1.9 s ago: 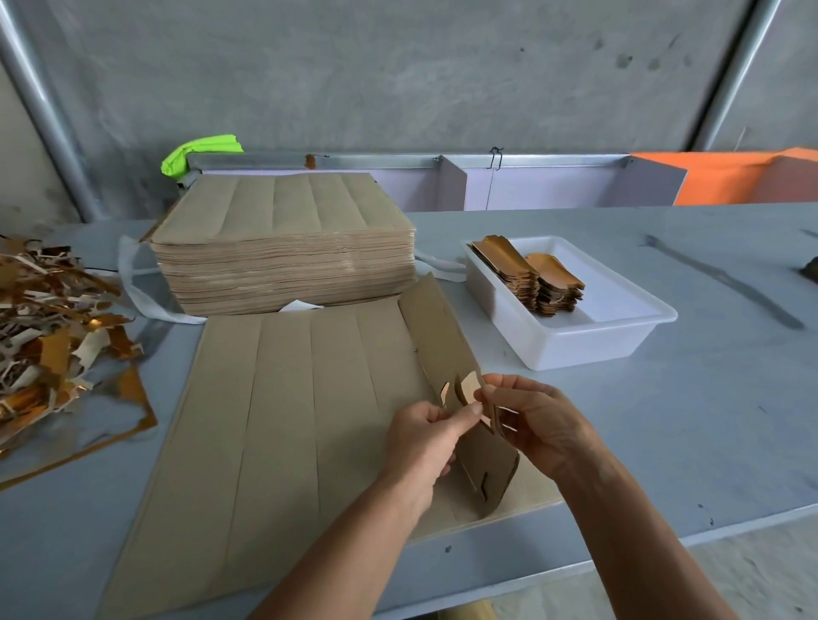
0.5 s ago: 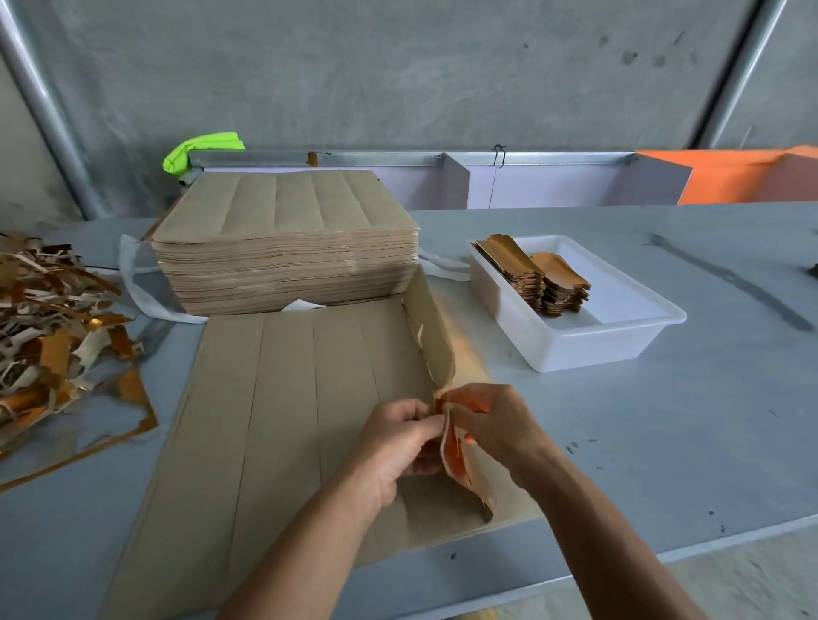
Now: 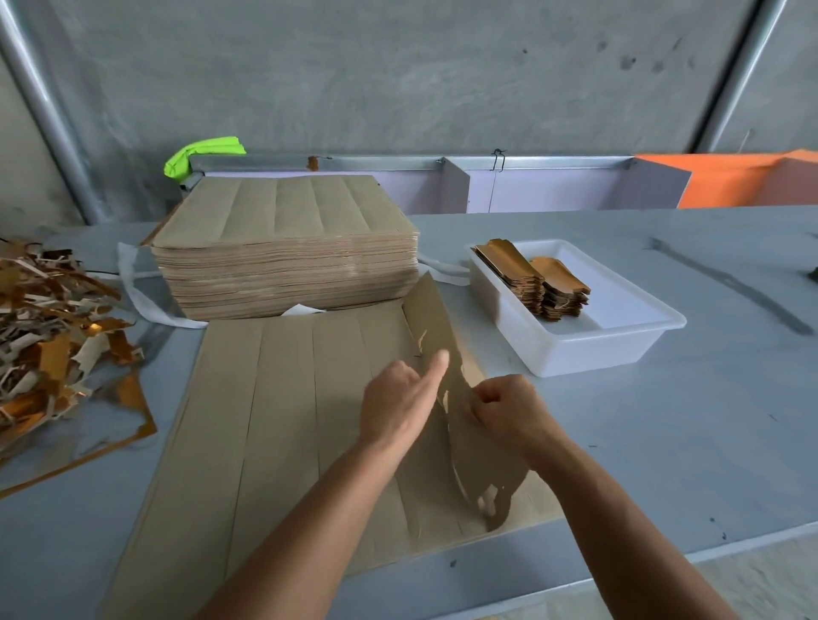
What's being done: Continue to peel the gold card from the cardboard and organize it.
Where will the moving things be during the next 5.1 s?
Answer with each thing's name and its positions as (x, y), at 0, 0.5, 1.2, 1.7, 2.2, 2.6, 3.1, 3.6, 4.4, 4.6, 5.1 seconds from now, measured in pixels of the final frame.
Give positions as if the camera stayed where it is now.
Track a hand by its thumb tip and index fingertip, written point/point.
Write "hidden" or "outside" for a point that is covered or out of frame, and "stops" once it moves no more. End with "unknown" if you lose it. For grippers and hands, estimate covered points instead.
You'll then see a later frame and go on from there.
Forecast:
die-cut gold-faced cardboard sheet: (343, 432) (338, 424) (330, 423) (320, 424) (320, 435) (320, 435) (314, 431) (308, 423) (324, 420) (327, 413) (338, 396)
bunch of peeled gold cards with brown backs: (486, 454) (468, 439) (541, 383) (529, 349) (463, 349) (465, 344) (422, 379) (428, 380) (374, 375) (368, 373) (429, 301)
left hand: (442, 347)/(421, 395) (383, 382)/(391, 386) (349, 395)/(356, 406) (352, 386)/(365, 390) (348, 386)/(362, 391) (357, 377)/(369, 376) (394, 352)/(406, 373) (388, 374)/(391, 404) (393, 322)/(381, 334) (381, 327)/(386, 328) (373, 310)/(379, 313)
right hand: (480, 404)/(461, 408) (481, 417)/(480, 419) (566, 384)/(563, 382) (557, 345)/(556, 279) (480, 339)/(463, 318) (478, 329)/(484, 291) (397, 339)/(390, 333) (427, 365)/(417, 358) (380, 357)/(372, 355) (375, 359)/(368, 348) (433, 305)/(421, 285)

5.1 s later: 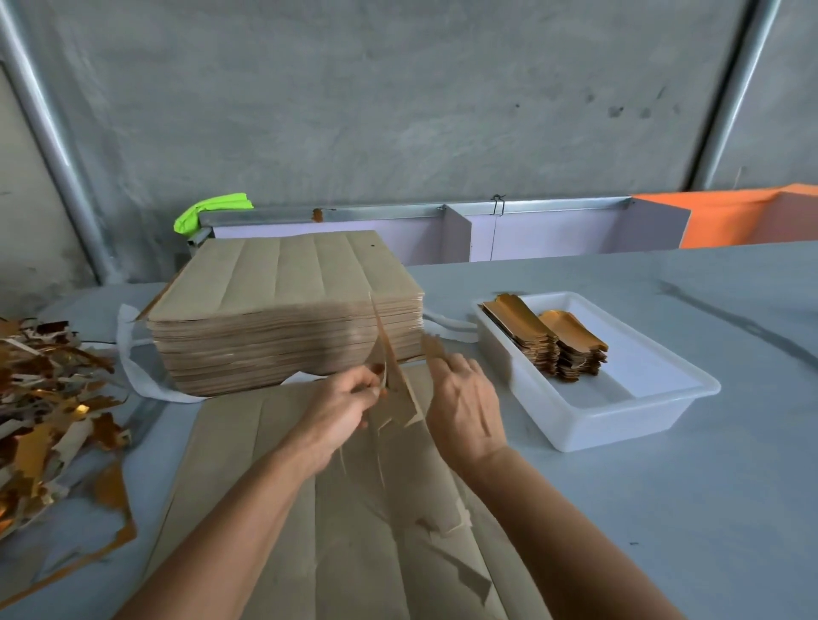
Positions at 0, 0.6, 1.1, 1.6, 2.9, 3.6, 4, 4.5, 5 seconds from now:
die-cut gold-faced cardboard sheet: (339, 492) (332, 497) (333, 498) (327, 490) (330, 518) (320, 490) (330, 485) stops
bunch of peeled gold cards with brown backs: (437, 377) (411, 389) (423, 387) (418, 378) (434, 411) (400, 389) (398, 391) (384, 398) (398, 379)
left hand: (376, 388)/(383, 392) (376, 401)/(381, 408) (332, 349)/(339, 342) (368, 369)/(360, 379) (319, 387)/(336, 381) (286, 374)/(293, 363) (374, 332)/(337, 325) (369, 364)/(361, 376) (293, 362)/(289, 373)
right hand: (442, 382)/(428, 358) (413, 373)/(410, 383) (435, 388)/(436, 386) (425, 364)/(426, 369) (434, 394)/(421, 370) (386, 366)/(388, 371) (391, 368)/(387, 381) (372, 378)/(371, 381) (414, 375)/(414, 375)

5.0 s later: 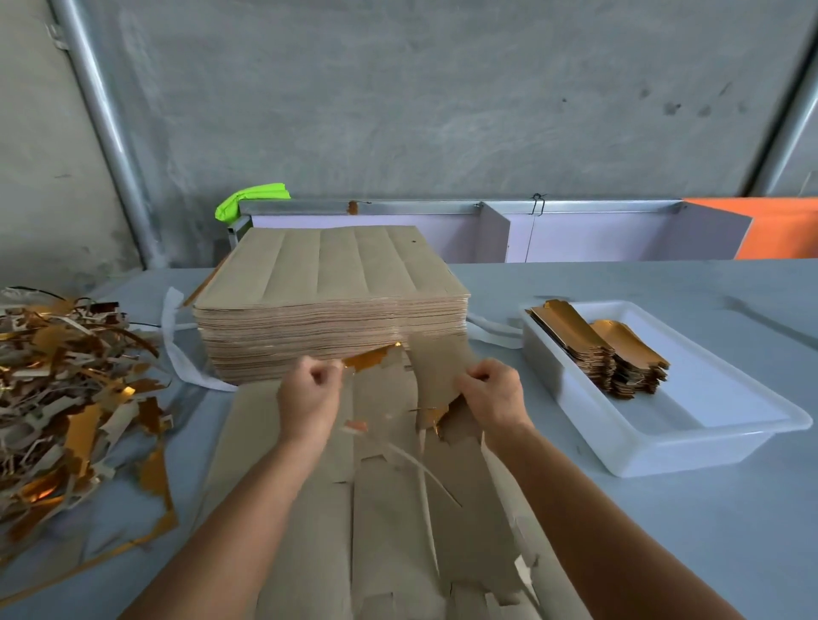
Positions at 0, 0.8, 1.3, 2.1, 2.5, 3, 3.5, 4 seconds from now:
die-cut gold-faced cardboard sheet: (364, 492) (371, 521) (389, 517) (372, 544) (379, 560) (388, 582) (386, 574) (377, 581)
bunch of peeled gold cards with brown backs: (445, 386) (561, 377) (540, 428) (462, 485) (464, 470) (530, 451) (549, 422) (583, 421)
left hand: (336, 360)/(332, 372) (396, 449)/(379, 445) (431, 445)/(422, 450) (321, 393)/(344, 412) (317, 426)/(334, 441) (368, 464)/(423, 421) (499, 567)/(486, 561) (454, 519)/(458, 529)
right hand: (461, 383)/(463, 384) (578, 375)/(559, 355) (553, 414)/(531, 400) (418, 427)/(438, 466) (458, 441)/(477, 460) (547, 426)/(561, 433) (562, 396)/(582, 411) (603, 403)/(605, 391)

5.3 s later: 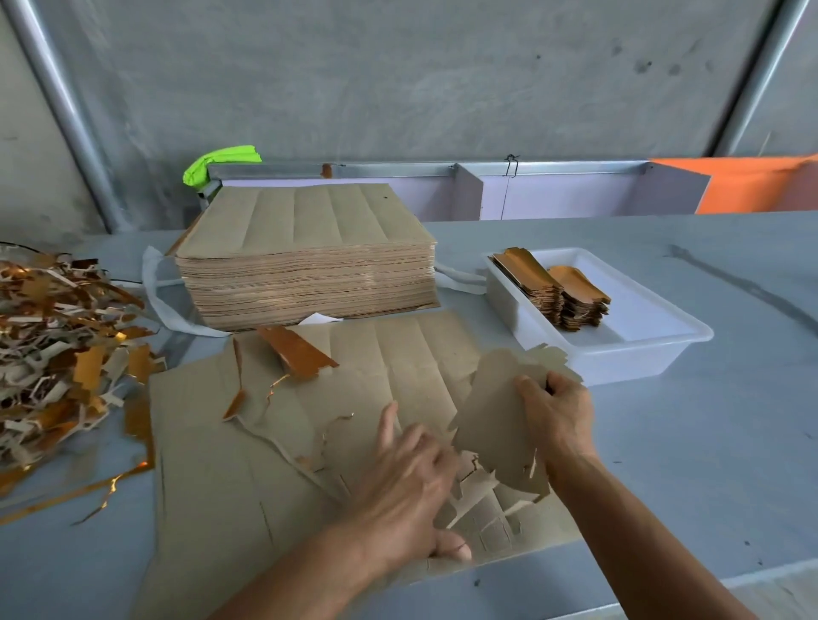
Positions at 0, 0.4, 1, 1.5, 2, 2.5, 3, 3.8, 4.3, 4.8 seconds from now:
die-cut gold-faced cardboard sheet: (307, 447) (317, 444) (318, 442) (340, 436) (311, 426) (303, 433) (310, 441) (320, 437) (326, 440) (328, 441)
bunch of peeled gold cards with brown backs: (511, 415) (569, 370) (461, 432) (437, 430) (433, 432) (521, 403) (467, 393) (415, 424) (444, 410) (444, 403)
left hand: (487, 543)/(458, 448) (458, 509)/(486, 520) (443, 452)/(445, 451) (427, 553)/(415, 460) (348, 475)/(377, 466) (317, 508)/(352, 493) (425, 433)/(411, 387) (395, 404)/(399, 390) (356, 448)/(373, 443) (375, 464)/(371, 469)
right hand: (524, 378)/(519, 393) (591, 356)/(585, 360) (450, 397)/(423, 404) (429, 415)/(435, 412) (433, 411)/(439, 403) (531, 382)/(520, 378) (474, 373)/(473, 360) (389, 370)/(395, 390) (445, 384)/(446, 384) (451, 384)/(459, 384)

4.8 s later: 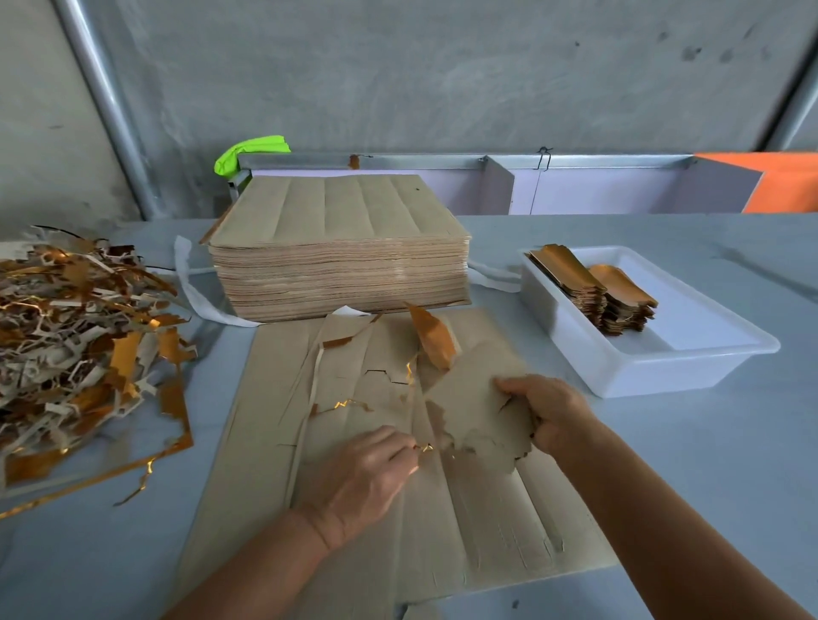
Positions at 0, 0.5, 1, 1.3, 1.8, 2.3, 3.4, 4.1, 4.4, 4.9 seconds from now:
die-cut gold-faced cardboard sheet: (358, 441) (355, 441) (367, 412) (361, 402) (383, 412) (378, 419) (409, 435) (379, 437) (382, 435) (382, 428)
bunch of peeled gold cards with brown backs: (479, 407) (525, 369) (487, 336) (475, 349) (474, 356) (494, 338) (532, 325) (515, 370) (497, 350) (458, 363)
left hand: (406, 468)/(403, 473) (408, 357)/(394, 360) (428, 342)/(431, 348) (473, 347)/(465, 354) (453, 286)/(448, 244) (355, 276)/(349, 287) (458, 384)/(463, 394) (401, 387)/(420, 385) (373, 368)/(384, 364) (412, 376)/(425, 375)
right hand: (488, 388)/(496, 388) (554, 358)/(558, 307) (482, 313)/(479, 332) (468, 318)/(464, 328) (456, 326)/(456, 332) (498, 319)/(506, 320) (554, 312)/(550, 303) (506, 349)/(506, 337) (483, 336)/(491, 326) (431, 340)/(438, 349)

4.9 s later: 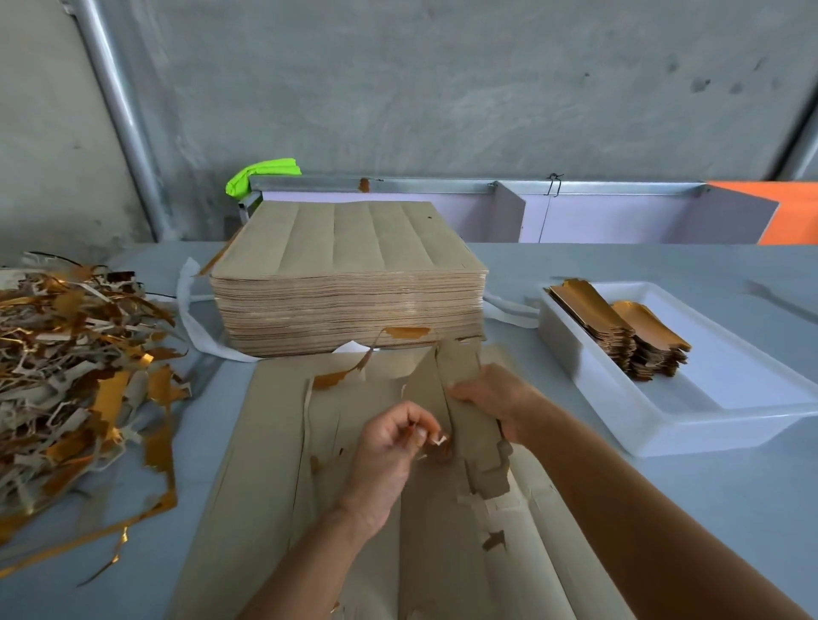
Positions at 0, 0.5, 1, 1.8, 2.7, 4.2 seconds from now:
die-cut gold-faced cardboard sheet: (390, 492) (392, 495) (371, 495) (386, 515) (358, 490) (386, 496)
bunch of peeled gold cards with brown backs: (476, 415) (477, 426) (496, 399) (501, 379) (570, 398) (509, 424)
left hand: (424, 432)/(440, 434) (424, 377)/(410, 326) (322, 330)/(321, 355) (473, 455)/(440, 400) (374, 374)/(360, 401) (333, 365)/(332, 386)
right hand: (445, 388)/(453, 397) (449, 411)/(458, 402) (485, 390)/(506, 387) (493, 369)/(504, 358) (570, 382)/(585, 385) (494, 402)/(518, 398)

